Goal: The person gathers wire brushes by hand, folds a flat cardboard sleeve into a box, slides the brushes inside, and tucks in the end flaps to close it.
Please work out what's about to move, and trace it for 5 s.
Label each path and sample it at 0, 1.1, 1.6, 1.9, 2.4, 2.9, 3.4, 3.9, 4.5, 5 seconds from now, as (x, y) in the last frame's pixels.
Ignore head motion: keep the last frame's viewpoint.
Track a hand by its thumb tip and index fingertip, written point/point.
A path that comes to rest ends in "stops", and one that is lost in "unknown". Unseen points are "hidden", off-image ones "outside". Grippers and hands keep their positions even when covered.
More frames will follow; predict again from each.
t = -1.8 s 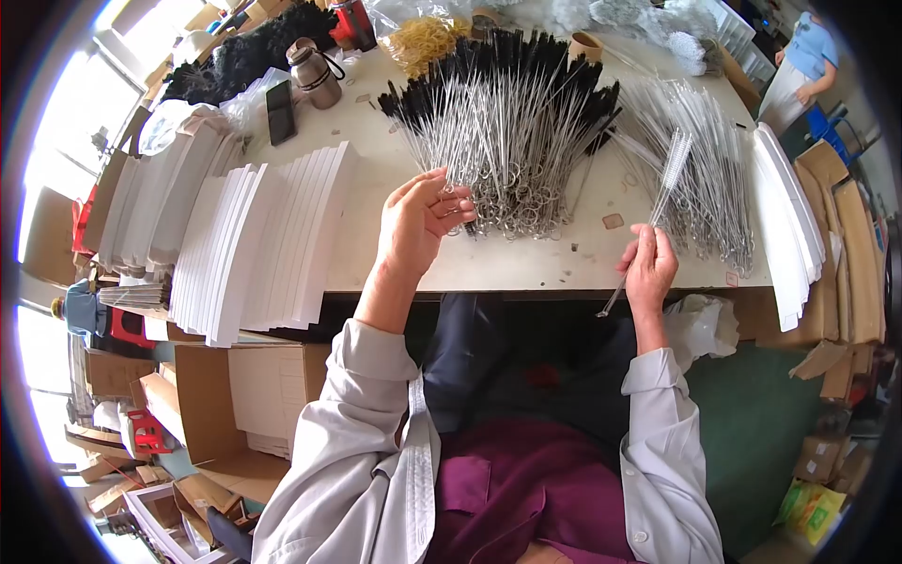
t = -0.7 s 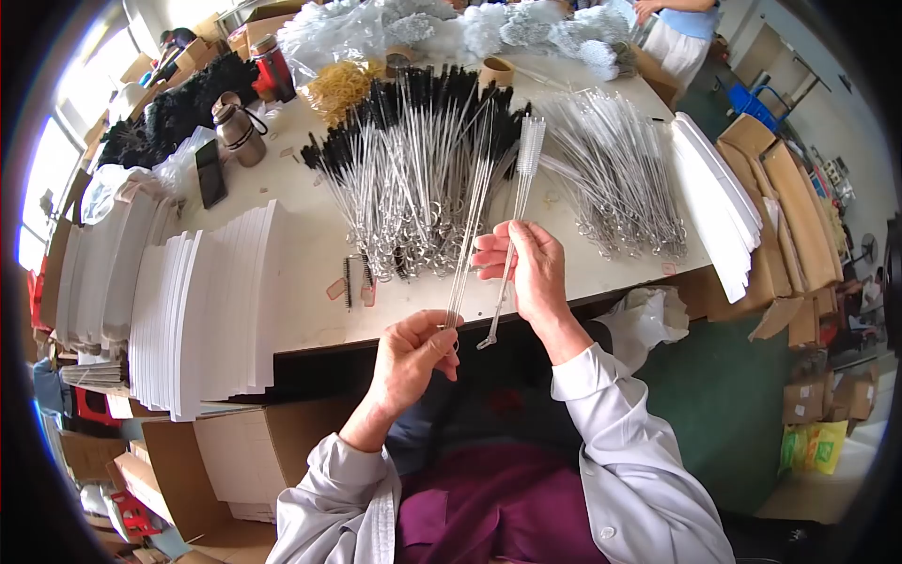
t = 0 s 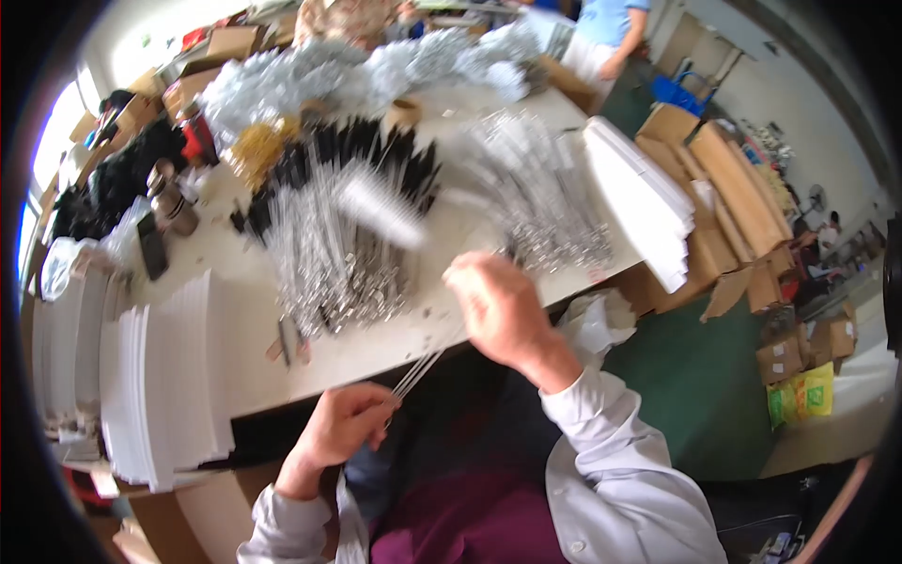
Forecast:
bunch of white-bristled wire brushes: (440, 257) (420, 361) (408, 319) (402, 315) (421, 317) stops
bunch of black-bristled wire brushes: (444, 348) (435, 359) (445, 303) (441, 288) (453, 298) stops
long white cardboard sleeve box: (634, 204) (634, 204) (634, 204) (634, 204) (634, 204) (634, 204) (632, 197) (641, 209) (413, 328) (383, 356)
left hand: (389, 411)/(396, 408) (336, 356)/(344, 352) (387, 350)/(391, 329) (384, 337)/(387, 321) (383, 337)/(383, 321) (407, 344)/(405, 324) (403, 350)/(399, 329) (408, 347)/(405, 324) (490, 363)/(504, 297) (450, 365)/(453, 316)
right hand: (459, 282)/(456, 278) (468, 367)/(453, 358) (432, 326)/(419, 316) (423, 318)/(417, 312) (590, 259)/(596, 247) (649, 275)/(663, 251) (659, 271)/(669, 250) (678, 265)/(691, 242) (532, 353)/(529, 306) (493, 360)/(496, 316)

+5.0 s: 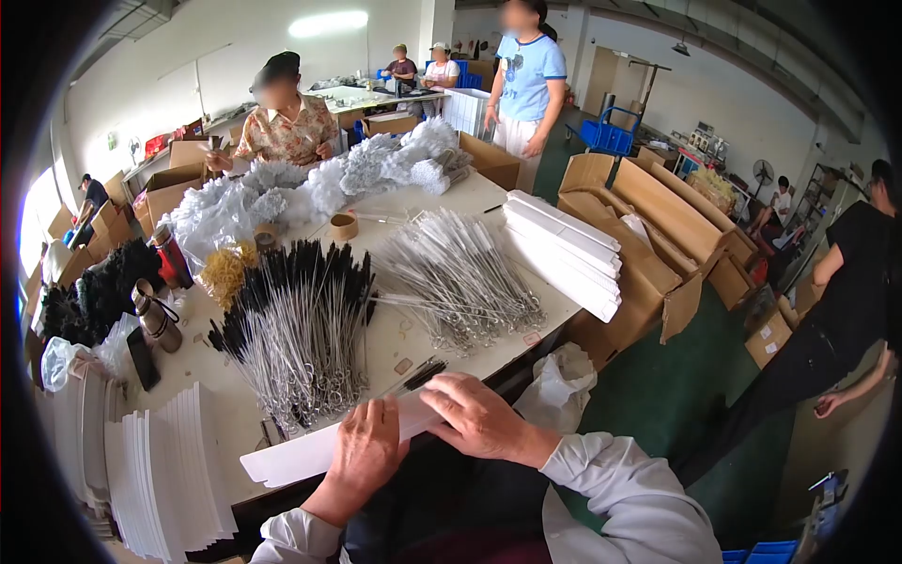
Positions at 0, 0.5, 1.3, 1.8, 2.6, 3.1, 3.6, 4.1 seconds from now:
long white cardboard sleeve box: (348, 441) (342, 455) (362, 475) (400, 456) (484, 334) (570, 290) (567, 276) (609, 299)
left hand: (402, 441)/(393, 400) (400, 449)/(385, 412) (407, 474)/(396, 437) (434, 465)/(427, 428) (508, 382)/(505, 339) (595, 332)/(596, 297) (593, 326)/(599, 294) (633, 341)/(637, 310)
right hand: (433, 431)/(424, 394) (420, 434)/(426, 403) (430, 448)/(430, 449) (456, 432)/(450, 448) (540, 340)/(528, 357) (626, 306)/(611, 316) (626, 303)/(610, 313) (654, 317)/(640, 330)

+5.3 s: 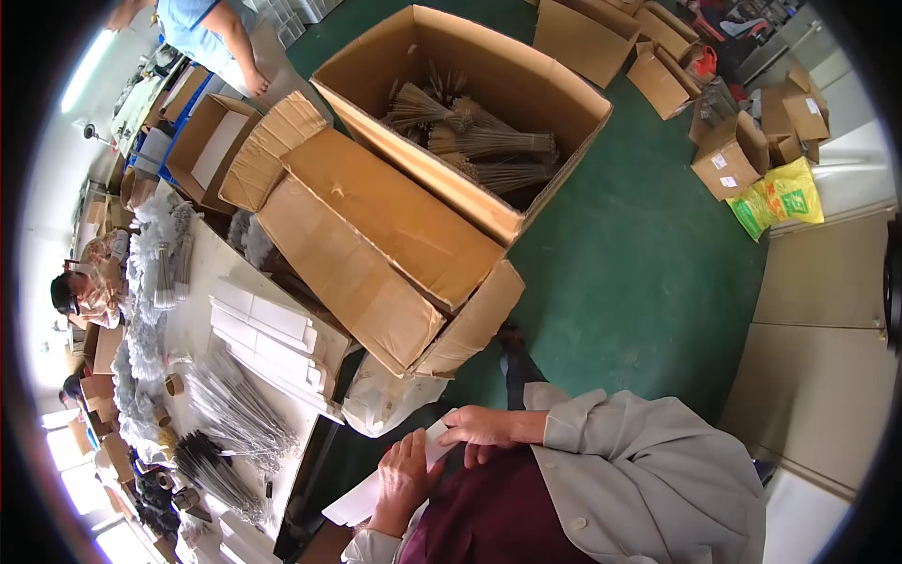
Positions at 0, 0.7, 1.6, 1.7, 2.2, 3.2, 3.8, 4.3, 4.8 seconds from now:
long white cardboard sleeve box: (390, 477) (432, 455) (483, 387) (483, 382) (483, 384) (491, 381) (502, 386) (516, 360) (522, 351)
left hand: (442, 459)/(421, 430) (478, 427)/(455, 401) (525, 362)/(492, 332) (523, 359)/(490, 329) (527, 349)/(492, 319) (528, 359)/(496, 328) (538, 352)/(503, 335) (535, 377)/(498, 354) (541, 364)/(505, 342)
right hand: (435, 440)/(440, 444) (471, 406)/(471, 412) (520, 329)/(515, 342) (519, 326)/(515, 339) (512, 319)/(510, 332) (519, 310)/(516, 324) (535, 355)/(500, 328) (547, 351)/(508, 325) (537, 355)/(504, 333)

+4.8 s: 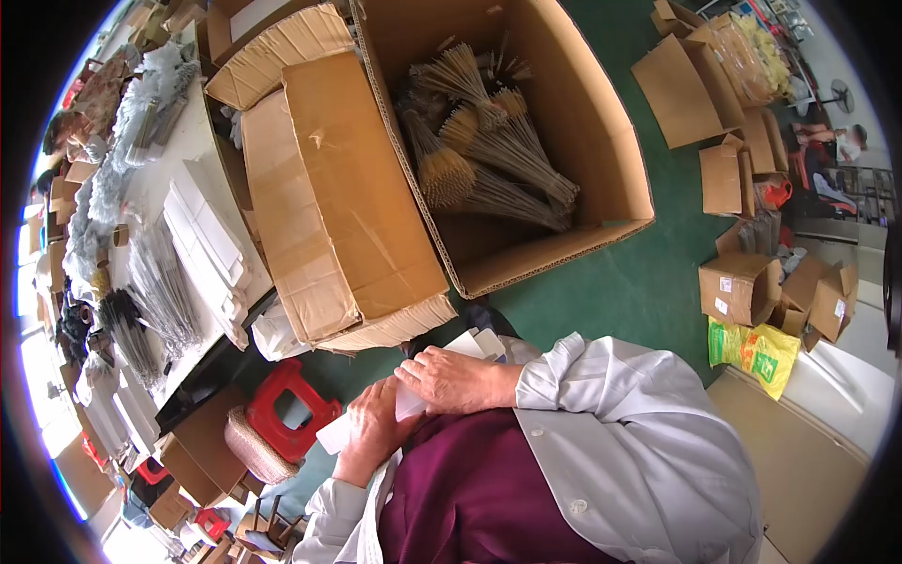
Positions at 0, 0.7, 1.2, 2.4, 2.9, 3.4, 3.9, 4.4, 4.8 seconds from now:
long white cardboard sleeve box: (410, 393) (406, 390) (390, 393) (297, 418) (290, 444) (245, 461) (219, 452) (228, 466) (205, 460)
left hand: (420, 414)/(399, 378) (394, 426)/(372, 393) (389, 421)/(369, 392) (261, 459)/(263, 413) (259, 439)/(269, 423) (230, 473)/(204, 468) (220, 471)/(189, 465) (226, 470)/(207, 455) (216, 475)/(203, 459)
right hand: (422, 404)/(403, 368) (423, 405)/(411, 373) (405, 414)/(382, 379) (312, 437)/(312, 413) (290, 456)/(307, 449) (231, 461)/(257, 461) (205, 444)/(228, 459) (219, 468)/(241, 464) (214, 460)/(189, 447)

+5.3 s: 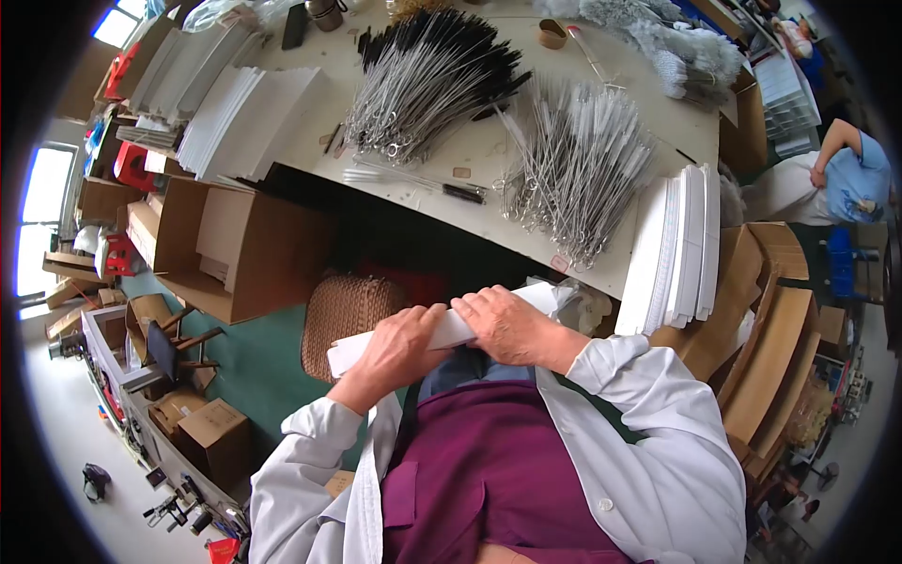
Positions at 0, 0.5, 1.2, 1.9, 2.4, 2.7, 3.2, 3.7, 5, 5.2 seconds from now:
long white cardboard sleeve box: (444, 330) (442, 260) (477, 218) (526, 178) (520, 145) (539, 168) (541, 200) (503, 185) (461, 185) (456, 187)
left hand: (448, 348)/(437, 315) (448, 281)/(449, 240) (512, 239)/(510, 201) (562, 150)/(558, 190) (549, 133)/(568, 109) (560, 188)/(584, 132) (572, 211)/(583, 162) (542, 194)/(553, 152) (473, 204)/(470, 174) (475, 203)/(473, 163)
right hand: (472, 340)/(458, 300) (474, 273)/(468, 234) (539, 231)/(541, 186) (589, 164)/(581, 156) (577, 146)/(583, 154) (583, 169)/(589, 176) (587, 198)/(584, 199) (557, 180)/(558, 182) (473, 174)/(483, 171) (487, 170)/(479, 190)

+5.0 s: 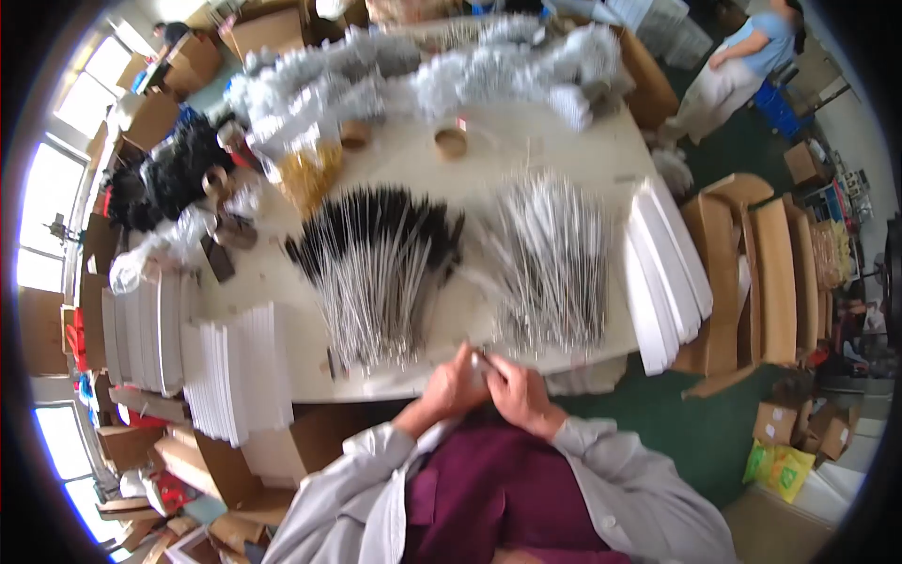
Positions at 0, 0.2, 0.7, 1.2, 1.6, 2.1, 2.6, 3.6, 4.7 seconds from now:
long white cardboard sleeve box: (476, 374) (475, 381) (477, 387) (474, 393) (475, 394) (478, 398) (481, 396) (485, 387) (481, 388)
left hand: (492, 378)/(474, 352) (496, 381)/(473, 349) (493, 388)/(477, 372) (487, 397)/(474, 372) (489, 398)/(473, 376) (494, 404)/(478, 373) (495, 404)/(481, 375) (496, 394)/(479, 361) (488, 391)/(476, 362)
right hand: (484, 369)/(486, 354) (494, 360)/(494, 372) (490, 371)/(489, 369) (486, 376)/(487, 373) (489, 377)/(489, 374) (492, 375)/(493, 378) (497, 371)/(496, 376) (490, 383)/(494, 359) (485, 388)/(487, 356)

